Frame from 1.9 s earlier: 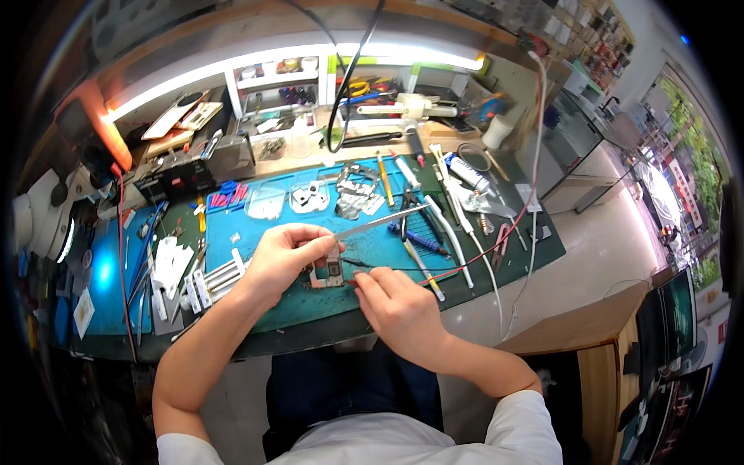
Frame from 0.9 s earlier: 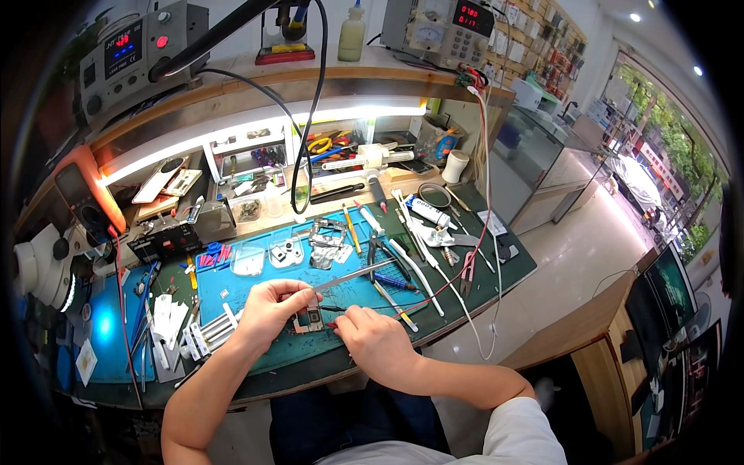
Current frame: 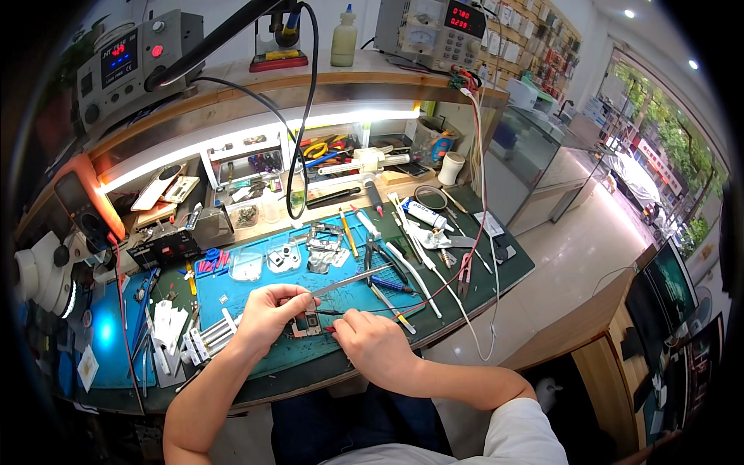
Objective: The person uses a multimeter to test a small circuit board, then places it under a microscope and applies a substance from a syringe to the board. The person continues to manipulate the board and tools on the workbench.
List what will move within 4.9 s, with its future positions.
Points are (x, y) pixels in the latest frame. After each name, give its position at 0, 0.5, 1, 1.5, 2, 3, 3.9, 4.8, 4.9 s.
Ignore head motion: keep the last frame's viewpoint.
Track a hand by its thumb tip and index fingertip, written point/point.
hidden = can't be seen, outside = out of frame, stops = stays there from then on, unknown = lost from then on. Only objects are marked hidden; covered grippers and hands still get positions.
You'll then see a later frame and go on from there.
long metal tweezers: (349, 281) (349, 282) (349, 281) (347, 280) (347, 282) (347, 282) (329, 302) (431, 213) (437, 213)
right hand: (340, 337)/(347, 332) (341, 338)/(347, 331) (341, 343)/(345, 328) (325, 404)/(319, 396) (318, 390)/(307, 383) unknown

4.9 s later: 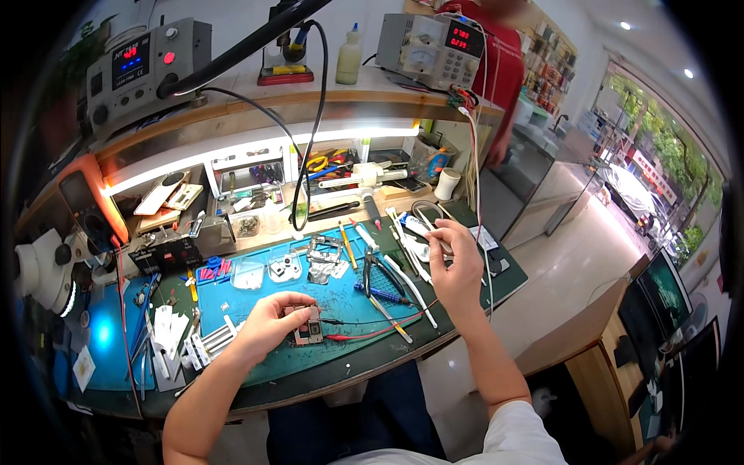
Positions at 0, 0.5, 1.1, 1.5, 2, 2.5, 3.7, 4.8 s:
small phone circuit board: (308, 329) (302, 325) (308, 323) (310, 321) (310, 320) (313, 318) (320, 297) (271, 282)
long metal tweezers: (431, 227) (395, 245) hidden hidden hidden hidden hidden hidden
black test lead: (332, 321) (332, 321) (328, 318) (332, 320) (338, 317) (352, 320) hidden hidden
left hand: (309, 311)/(313, 304) (302, 317)/(309, 300) (306, 316)/(313, 295) (309, 317)/(316, 296) (308, 314)/(317, 293) (309, 312)/(318, 290) (291, 292)/(306, 274) (223, 398)/(190, 357)
right hand: (433, 240)/(433, 234) (400, 259)/(400, 249) (338, 325)/(335, 311) (338, 328)/(339, 318) (342, 320)/(343, 312) (342, 340)/(348, 325) (328, 324)/(325, 317) (287, 267)/(284, 257)

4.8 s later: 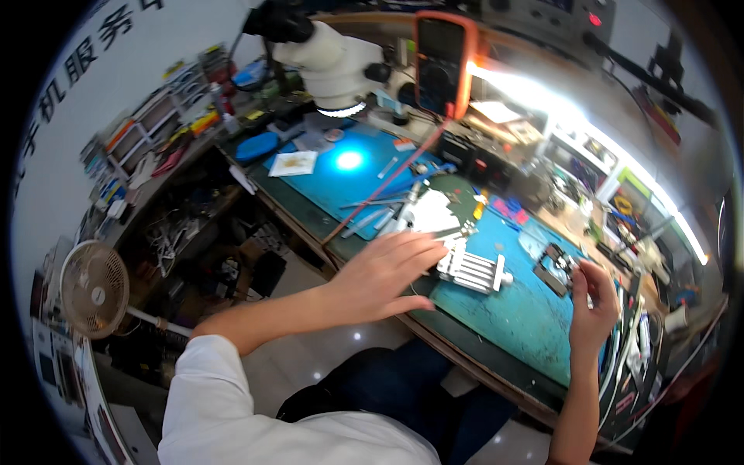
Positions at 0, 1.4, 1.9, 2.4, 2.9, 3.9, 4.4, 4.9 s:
small phone circuit board: (556, 270) (573, 273) (535, 278) (492, 243) (518, 283) (514, 293) (528, 291) (403, 206)
silver circuit board vise: (471, 269) (325, 167) (330, 171) (330, 171) (330, 171) (330, 171) (330, 171) (337, 181)
left hand: (427, 308)/(446, 257) (322, 177)/(309, 158) (461, 274)/(474, 250) (478, 252)/(485, 241) (479, 284)/(502, 275) (365, 265)/(375, 257) (309, 297)/(298, 276) (327, 200)/(329, 162)
right hand: (577, 272)/(582, 263) (599, 277)/(606, 264) (561, 278)/(557, 268) (541, 285)/(530, 278) (522, 297)/(527, 289) (525, 303)/(535, 281) (545, 284)/(543, 274) (421, 199)/(422, 187)

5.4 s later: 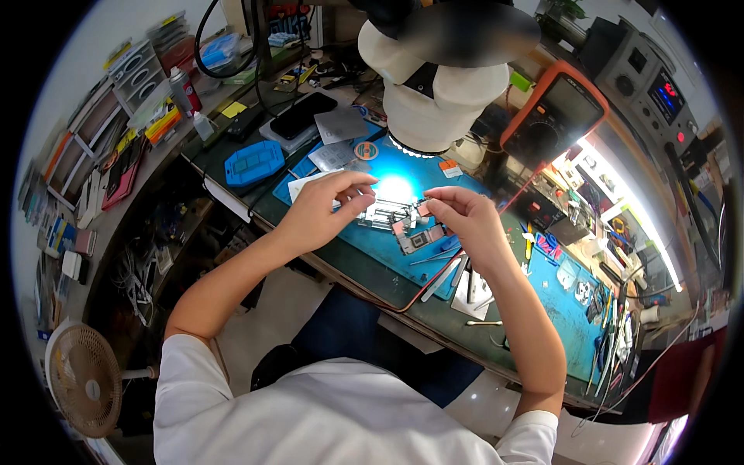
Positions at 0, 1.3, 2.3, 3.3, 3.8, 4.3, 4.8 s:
small phone circuit board: (418, 230) (395, 214) (395, 214) (404, 197) (394, 214) stops
left hand: (370, 215)/(377, 182) (377, 243)/(389, 187) (375, 241)/(391, 182) (395, 223)/(402, 165) (382, 236)/(394, 187) (383, 237)/(391, 197) (379, 237)/(391, 197)
right hand: (430, 204)/(424, 198) (408, 239)/(416, 188) (402, 240)/(410, 189) (414, 211)/(418, 211) (435, 206)/(438, 205) (448, 199)/(449, 197) (441, 207)/(444, 200)

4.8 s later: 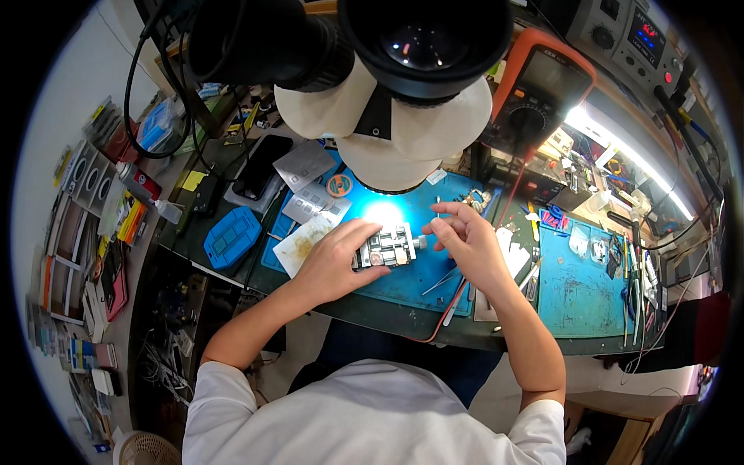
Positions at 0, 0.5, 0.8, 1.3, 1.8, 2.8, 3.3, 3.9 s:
right hand: (434, 224)/(435, 212) (429, 253)/(428, 233) (428, 247)/(424, 232) stops

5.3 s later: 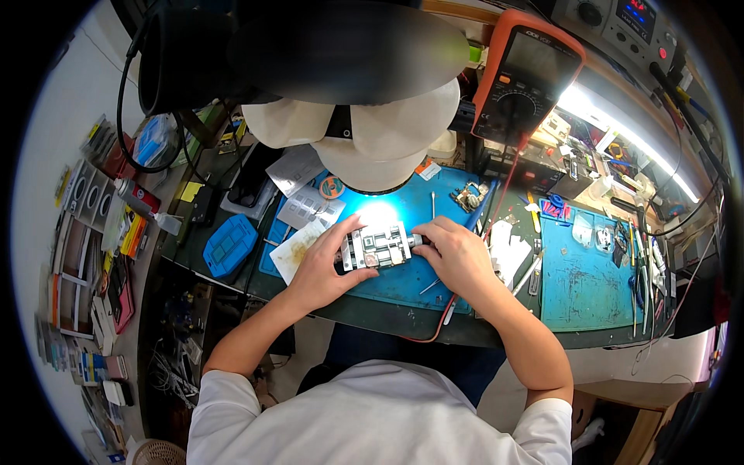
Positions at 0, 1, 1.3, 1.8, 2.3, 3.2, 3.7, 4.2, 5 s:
small phone circuit board: (381, 248) (381, 216) (386, 220) (385, 217) (387, 228) (391, 216) (388, 218) (388, 218) hidden
silver circuit board vise: (375, 248) (378, 216) (384, 220) (382, 217) (387, 228) (391, 217) (388, 218) (388, 218) hidden
white cotton swab: (432, 205) (432, 205) (432, 205) (432, 205) (432, 205) (441, 202) (447, 200) (432, 204) hidden
left hand: (372, 276)/(357, 212) (366, 238)/(360, 193) (370, 245)/(363, 194) (368, 247)/(358, 189) (368, 283)/(356, 243) (370, 236)/(382, 200) (183, 220)/(165, 212) (178, 206)/(166, 200) (327, 241)/(327, 222)
right hand: (419, 248)/(418, 233) (424, 229)/(427, 215) (429, 231)/(433, 216) (439, 231)/(438, 206) (385, 277)/(421, 233) (448, 199)/(456, 201) (457, 200)/(464, 194) (454, 217)/(443, 211) (444, 221)/(442, 209)

